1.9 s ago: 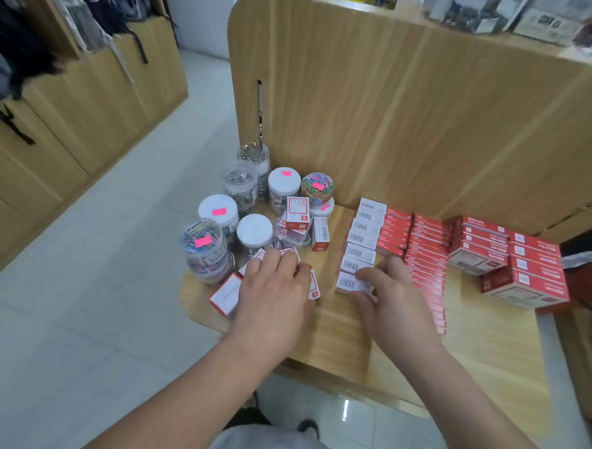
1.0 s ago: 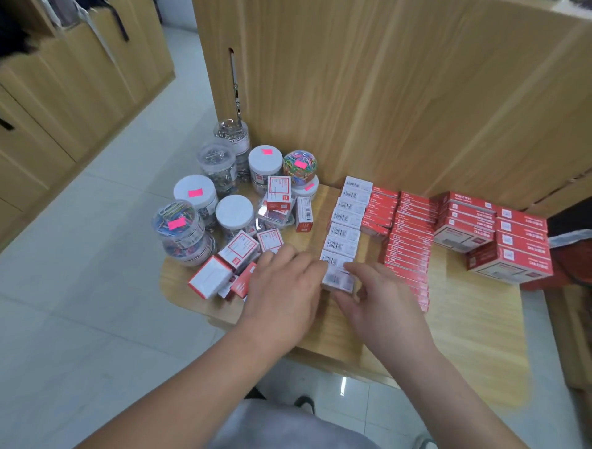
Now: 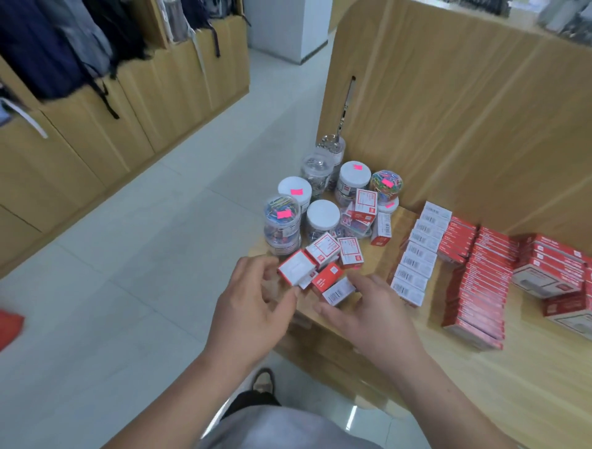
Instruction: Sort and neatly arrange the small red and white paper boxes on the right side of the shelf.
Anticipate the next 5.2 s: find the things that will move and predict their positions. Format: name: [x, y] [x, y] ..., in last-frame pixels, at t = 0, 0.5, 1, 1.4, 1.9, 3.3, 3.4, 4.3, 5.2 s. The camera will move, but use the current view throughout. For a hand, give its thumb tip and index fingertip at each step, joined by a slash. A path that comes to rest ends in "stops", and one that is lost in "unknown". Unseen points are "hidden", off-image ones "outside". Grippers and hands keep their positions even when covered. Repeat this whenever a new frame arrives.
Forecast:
small red and white box: [339, 291] [359, 277] [422, 238] [457, 238] [494, 216] [443, 207] stops
small red and white box: [297, 268] [295, 274] [388, 253] [411, 234] [438, 213] [446, 198] stops
left hand: [295, 292]/[283, 269] [296, 295]/[293, 274] [388, 241]/[379, 244] [413, 250]/[421, 216] [436, 213]/[446, 194] [397, 216]/[401, 210] [396, 217]/[399, 212] [377, 235]/[380, 231] [357, 226]/[363, 221]
right hand: [318, 304]/[334, 286] [351, 302]/[357, 262] [415, 251]/[423, 229] [445, 257]/[457, 217] [482, 229]/[494, 201] [441, 218]/[446, 197] [440, 218]/[452, 193] [437, 223]/[449, 206] [350, 201]/[367, 193]

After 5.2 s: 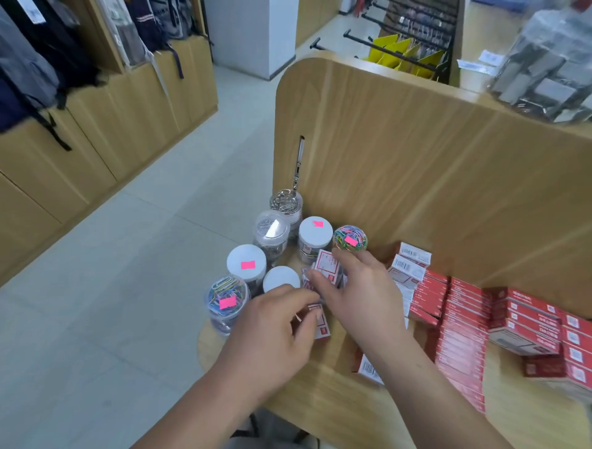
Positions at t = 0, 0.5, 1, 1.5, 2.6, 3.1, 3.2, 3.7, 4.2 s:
small red and white box: [327, 268] [368, 276] [402, 304] [405, 280] stops
small red and white box: [348, 289] [348, 289] [348, 289] [348, 289] [374, 283] [370, 316] [375, 324] [403, 298] [402, 296]
left hand: [316, 312]/[322, 305] [333, 311]/[342, 305] [383, 303]/[391, 285] [346, 306]/[347, 294] [370, 296]/[372, 279] [350, 309]/[365, 292] [355, 317]/[369, 301] [318, 359]/[332, 352] [284, 386]/[295, 381]
right hand: [309, 272]/[329, 257] [365, 294]/[374, 262] [402, 320]/[410, 300] [405, 291]/[418, 260] [422, 293]/[423, 279] [389, 317]/[387, 291] [374, 330]/[380, 304] [407, 312]/[416, 293] [407, 312]/[431, 283]

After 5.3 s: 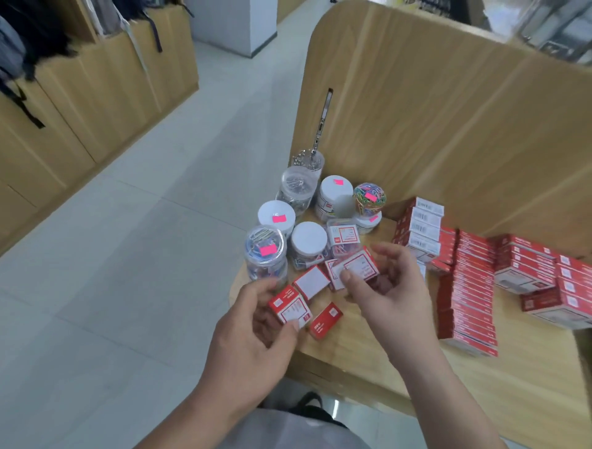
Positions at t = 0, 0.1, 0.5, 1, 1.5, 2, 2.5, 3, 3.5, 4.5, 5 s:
small red and white box: [357, 268] [376, 267] [427, 272] [441, 270] [437, 255] [423, 255] stops
small red and white box: [290, 307] [312, 303] [390, 275] [402, 271] [417, 277] [420, 270] stops
small red and white box: [312, 281] [312, 281] [312, 281] [312, 281] [312, 281] [312, 281] [312, 281] [312, 281] [312, 281] [327, 309] [324, 317]
small red and white box: [326, 320] [326, 320] hidden hidden hidden hidden hidden [344, 316] [327, 315] [357, 326] [360, 331]
left hand: [294, 324]/[287, 286] [312, 321]/[313, 275] [393, 278]/[380, 261] [394, 277]/[394, 260] [407, 283]/[422, 261] [417, 279]/[416, 248] [415, 277]/[426, 261] [345, 324]/[358, 312] [325, 335]/[328, 318] [320, 330]/[326, 303] [318, 333]/[320, 320]
right hand: [345, 274]/[367, 251] [368, 271]/[385, 248] [437, 269]/[443, 268] [452, 261]/[453, 249] [435, 263]/[434, 239] [446, 268]/[434, 257] [436, 283]/[426, 254] [405, 296]/[397, 280] [342, 332]/[322, 295] [360, 353]/[357, 329] [354, 352]/[365, 327]

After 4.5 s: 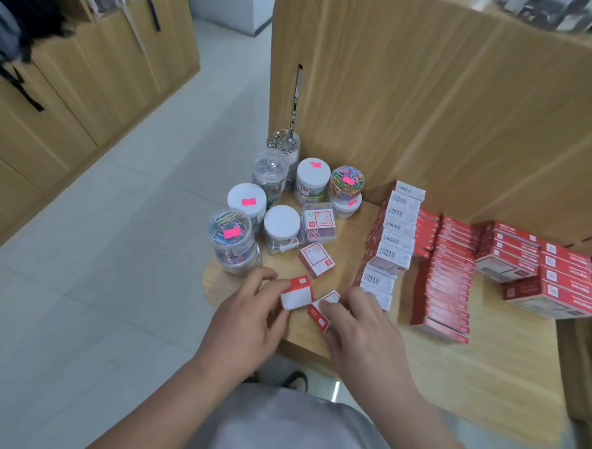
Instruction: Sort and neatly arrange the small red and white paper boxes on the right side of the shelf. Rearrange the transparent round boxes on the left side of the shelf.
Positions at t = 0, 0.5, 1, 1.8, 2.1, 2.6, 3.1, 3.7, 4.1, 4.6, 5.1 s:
small red and white box: [296, 293] [291, 301] [283, 307] [358, 294] [376, 291] [386, 286] stops
small red and white box: [324, 310] [325, 316] [320, 318] [386, 276] [391, 272] stops
small red and white box: [316, 259] [316, 259] [316, 259] [316, 259] [316, 259] [316, 259] [323, 271] [337, 310] [371, 315] stops
left hand: [287, 313]/[293, 287] [284, 316]/[286, 303] [281, 325]/[281, 299] [346, 303]/[358, 280] [364, 299]/[367, 276] [375, 298]/[384, 266] [326, 290]/[324, 267] [330, 326]/[324, 302] [355, 328]/[355, 309] [364, 316]/[371, 267] [339, 242]/[346, 228]
right hand: [326, 337]/[323, 314] [317, 336]/[332, 311] [317, 329]/[327, 313] [387, 288]/[393, 276] [417, 293]/[416, 279] [392, 300]/[389, 273] [390, 300]/[404, 277] [337, 323]/[342, 314] [370, 331]/[393, 313] [371, 325]/[376, 321] [391, 235]/[393, 236]

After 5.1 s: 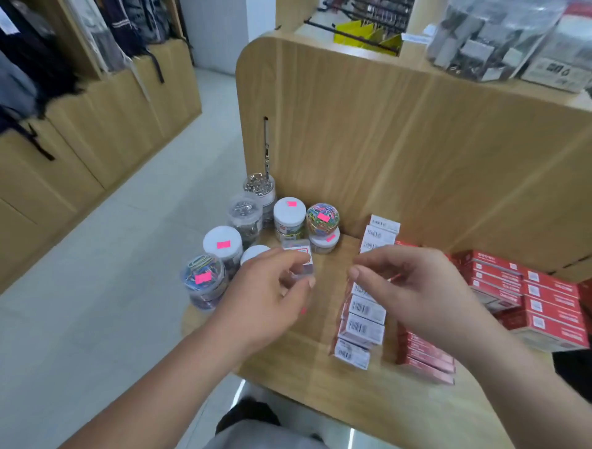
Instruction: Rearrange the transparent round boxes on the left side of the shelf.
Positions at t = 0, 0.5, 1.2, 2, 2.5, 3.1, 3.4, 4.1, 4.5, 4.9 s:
clear round box of colored paper clips: [323, 219] [321, 220] [282, 320] stops
white-lidded round box with pink sticker: [290, 215] [290, 215] [290, 215] [295, 215] [343, 224] [336, 223] stops
white-lidded round box: [254, 254] [254, 254] [254, 254] [254, 254] [257, 257] [259, 261] [267, 266] [330, 256] [334, 263] [330, 263]
left hand: [308, 281]/[314, 266] [302, 229]/[307, 223] [275, 269]/[282, 263] [289, 224]/[293, 203] [340, 235]/[343, 217] [259, 249]/[259, 235] [241, 286]/[248, 268] [326, 267]/[333, 244] [338, 259]/[330, 249] [281, 247]/[301, 231]
right hand: [351, 274]/[353, 275] [306, 225]/[321, 220] [278, 348]/[287, 318] [341, 216]/[339, 214] [377, 213]/[374, 208] [303, 236]/[302, 229] [299, 235]/[297, 232] [365, 220]/[358, 212] [354, 232]/[350, 221] [318, 263]/[312, 229]

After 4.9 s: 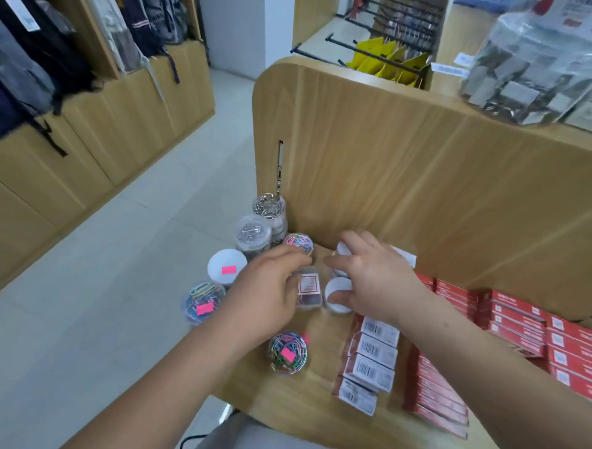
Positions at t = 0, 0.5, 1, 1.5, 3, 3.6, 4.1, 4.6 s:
white-lidded round box with pink sticker: [228, 268] [228, 268] [224, 267] [226, 268] [351, 286] [335, 271] hidden hidden
left hand: [290, 278]/[312, 262] [256, 361]/[262, 359] [186, 282]/[199, 277] [185, 282]/[203, 288] [343, 308]/[333, 288] [289, 315]/[295, 286] [280, 357]/[288, 335] [290, 383]/[288, 337]
right hand: [327, 295]/[322, 257] [261, 298]/[264, 289] [238, 291]/[222, 255] [240, 287]/[220, 253] [350, 286]/[352, 261] [312, 270]/[315, 260] [295, 306]/[297, 275] [291, 315]/[291, 268]

